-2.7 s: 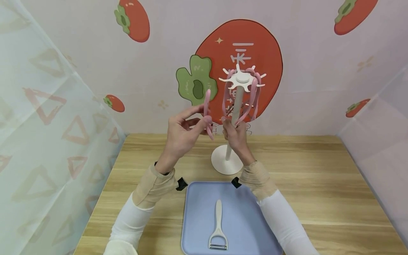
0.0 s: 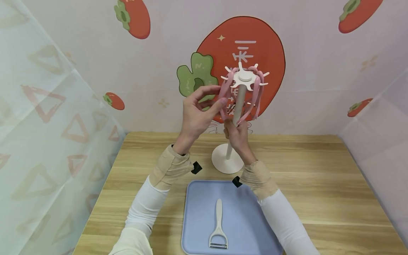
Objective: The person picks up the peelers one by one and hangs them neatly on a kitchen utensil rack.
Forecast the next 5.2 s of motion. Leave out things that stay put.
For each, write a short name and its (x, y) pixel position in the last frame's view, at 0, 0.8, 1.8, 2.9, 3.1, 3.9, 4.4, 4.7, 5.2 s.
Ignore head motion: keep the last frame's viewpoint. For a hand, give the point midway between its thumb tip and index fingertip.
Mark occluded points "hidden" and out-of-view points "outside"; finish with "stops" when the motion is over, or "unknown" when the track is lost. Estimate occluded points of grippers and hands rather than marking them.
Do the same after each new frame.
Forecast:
left hand: (219, 94) (221, 97) (211, 112) (218, 171) (220, 178) (224, 209) (219, 219) (219, 223) (218, 224)

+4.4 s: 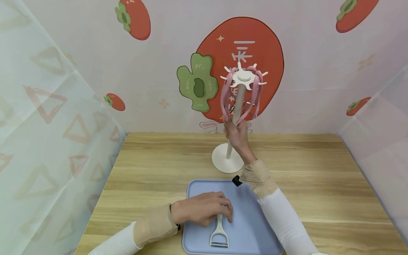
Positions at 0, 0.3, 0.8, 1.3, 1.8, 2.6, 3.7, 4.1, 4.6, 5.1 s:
white peeler: (219, 224) (219, 224) (220, 223) (221, 225) (222, 224) (226, 217) (230, 202) (230, 194) (227, 181) (221, 162)
left hand: (220, 218) (219, 221) (219, 223) (217, 224) (218, 224) (223, 220) (230, 207) (229, 200) (226, 187) (219, 166)

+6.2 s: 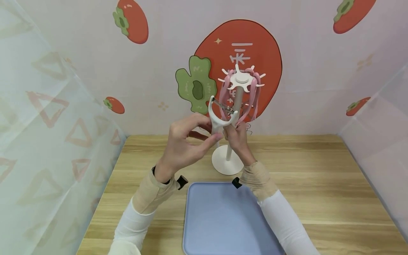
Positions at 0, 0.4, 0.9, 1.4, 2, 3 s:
white peeler: (216, 128) (218, 120) (220, 112) (223, 108) stops
left hand: (215, 133) (218, 123) (221, 114) (223, 111) stops

